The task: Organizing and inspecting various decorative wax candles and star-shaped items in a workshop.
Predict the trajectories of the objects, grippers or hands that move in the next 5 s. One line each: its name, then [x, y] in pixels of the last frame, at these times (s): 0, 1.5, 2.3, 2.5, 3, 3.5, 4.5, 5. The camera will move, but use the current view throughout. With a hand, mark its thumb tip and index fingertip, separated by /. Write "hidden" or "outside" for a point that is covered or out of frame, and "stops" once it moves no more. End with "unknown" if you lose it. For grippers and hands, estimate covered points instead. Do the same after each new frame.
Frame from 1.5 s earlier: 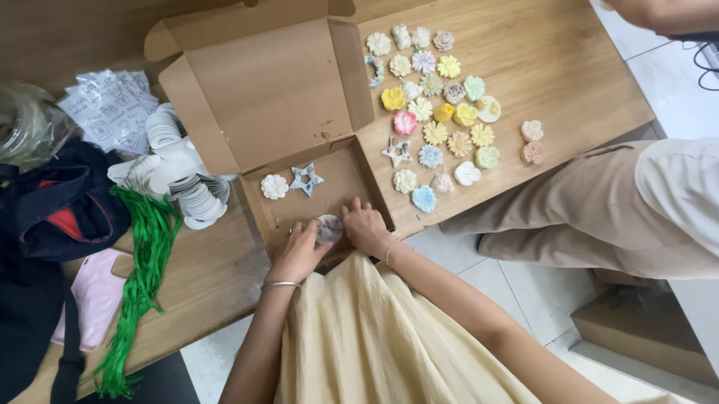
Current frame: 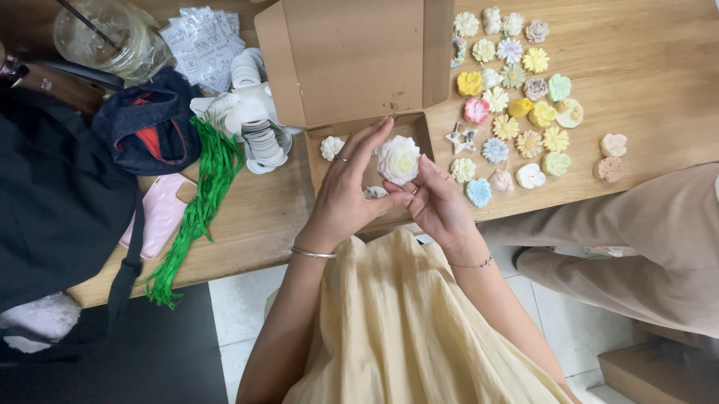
white rose-shaped wax candle: [398, 159] [391, 147] [403, 153] [403, 156] [389, 165] [393, 164] [514, 150] [576, 70]
left hand: [407, 197]/[387, 119] [398, 170]/[380, 127] [408, 176]/[390, 128] [408, 177]/[390, 132] [353, 147]/[371, 148] [374, 172]/[365, 149] [389, 180]/[396, 175] [368, 192]/[372, 187]
right hand: [428, 160]/[401, 156] [418, 166]/[409, 133] [424, 165]/[417, 144] [425, 166]/[417, 146] [403, 187]/[407, 156] [424, 180]/[420, 144] [526, 165]/[530, 142] [581, 78]/[589, 70]

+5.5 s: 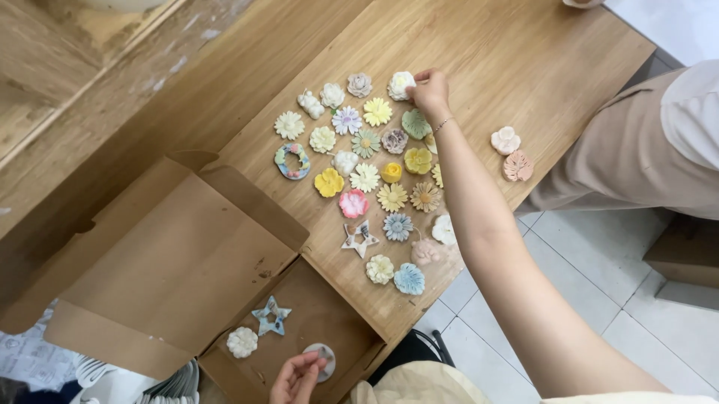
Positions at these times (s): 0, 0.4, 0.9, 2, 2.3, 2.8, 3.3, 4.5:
round marbled wax disc: [319, 361] [319, 361] [317, 363] outside outside outside outside outside
left hand: [313, 368]/[313, 358] [318, 385]/[304, 373] [331, 380]/[304, 349] outside outside outside outside outside
right hand: [408, 90]/[416, 79] [410, 77]/[413, 59] [359, 322]/[350, 309] [326, 381]/[288, 373] [319, 391]/[281, 385] [326, 374]/[282, 378] [327, 363]/[291, 397] outside/[291, 390]

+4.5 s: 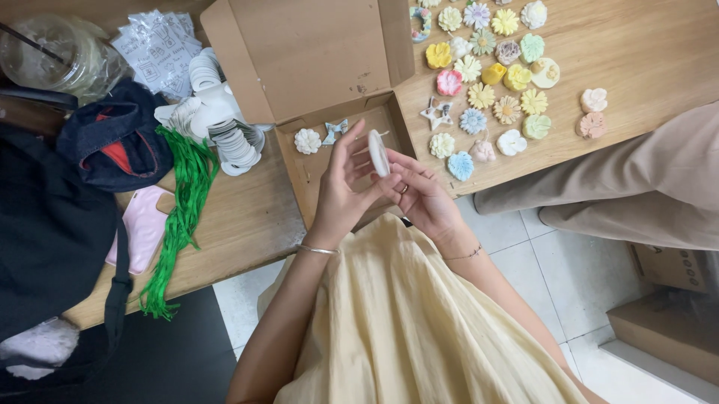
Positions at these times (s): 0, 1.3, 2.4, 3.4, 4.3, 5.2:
round marbled wax disc: [379, 154] [560, 70] [558, 44] stops
small white wax flower: [307, 140] [307, 140] [307, 140] [324, 137] [378, 156] [372, 141]
left hand: [395, 178]/[362, 122] [376, 195]/[373, 170] [350, 188]/[343, 166] [331, 152]/[319, 126] [391, 180]/[374, 121] [371, 148]/[356, 133]
right hand: [401, 170]/[382, 152] [568, 83]/[572, 74] [534, 96]/[537, 87] [403, 172]/[399, 161] [421, 135]/[375, 125] [408, 147]/[387, 142]

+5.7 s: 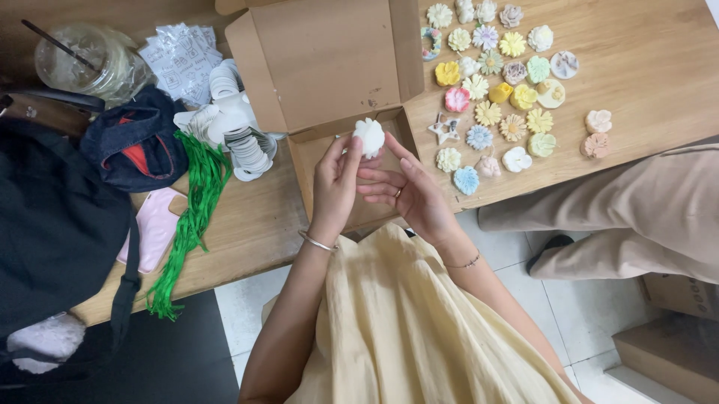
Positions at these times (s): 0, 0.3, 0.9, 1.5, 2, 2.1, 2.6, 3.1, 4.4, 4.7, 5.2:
small white wax flower: [367, 137] [370, 136] [402, 155] [539, 136] [571, 124] [567, 122] [560, 130] stops
blue star-shaped wax ornament: [350, 146] [350, 146] [350, 146] [350, 146] [350, 146] [350, 146] [350, 146] [348, 149] [380, 170] [376, 180] [380, 177]
left hand: [356, 141]/[369, 137] [359, 144]/[369, 134] [408, 179]/[391, 134] [385, 175]/[383, 170] [382, 179]/[376, 173] [383, 181]/[378, 175] [363, 193]/[352, 180] [358, 166]/[337, 133] [385, 213]/[345, 117] [379, 216]/[369, 142] [382, 208]/[366, 152]
right hand: [408, 159]/[386, 135] [406, 161]/[387, 134] [421, 159]/[394, 150] [554, 141]/[538, 144] [576, 128]/[571, 131] [571, 127]/[568, 129] [569, 140]/[566, 141] [508, 156]/[509, 149] [416, 171]/[392, 149] [412, 181]/[389, 159] [419, 185]/[397, 167]

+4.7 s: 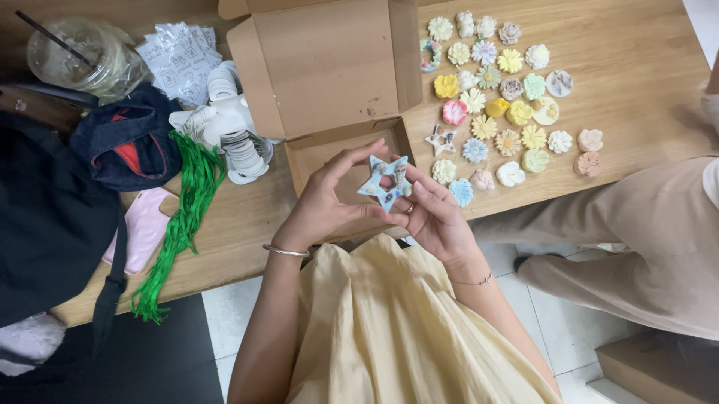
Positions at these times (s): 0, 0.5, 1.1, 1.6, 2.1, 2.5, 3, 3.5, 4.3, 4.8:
blue star-shaped wax ornament: [386, 182] [390, 179] [355, 160] [398, 174] [402, 178] [402, 170] [406, 173] [411, 181] [403, 172] [397, 168]
left hand: [389, 217]/[381, 143] [393, 209]/[379, 153] [359, 191]/[335, 135] [405, 201]/[386, 155] [410, 205]/[389, 157] [409, 195]/[383, 149] [416, 202]/[386, 155] [419, 207]/[395, 168] [413, 198]/[383, 156] [405, 189]/[379, 154]
right hand: [421, 184]/[397, 162] [427, 188]/[405, 170] [437, 191]/[429, 161] [459, 233]/[457, 217] [446, 187]/[424, 174] [432, 184]/[426, 145] [430, 182]/[431, 146] [427, 193]/[432, 150] [428, 183]/[431, 145] [420, 194]/[415, 171]

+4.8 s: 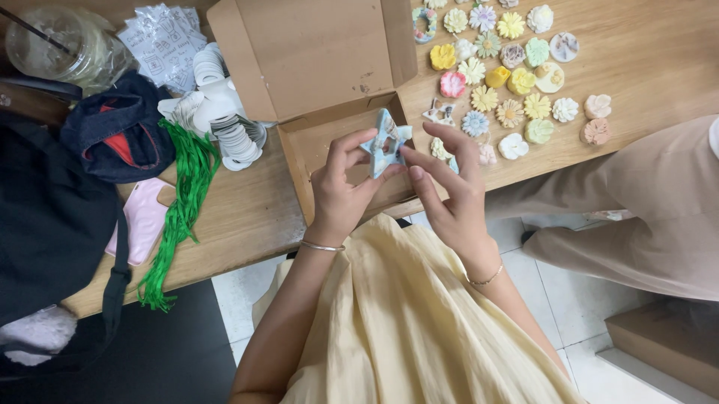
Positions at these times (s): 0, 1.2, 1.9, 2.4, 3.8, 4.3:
blue star-shaped wax ornament: [386, 144] [402, 149] [435, 131] [454, 137] hidden [427, 137]
brown cardboard box with hinged lid: [331, 101] [331, 101] [333, 102] [328, 95] [350, 173] [341, 175]
left hand: [397, 166]/[367, 130] [404, 178]/[383, 111] [245, 55]/[210, 25] [229, 50]/outside [272, 213]/[276, 208] [267, 217]/[277, 213]
right hand: [412, 171]/[406, 147] [436, 157]/[425, 150] [461, 145]/[455, 140] [482, 155]/[473, 148] [445, 143]/[441, 148] [442, 142]/[437, 139]

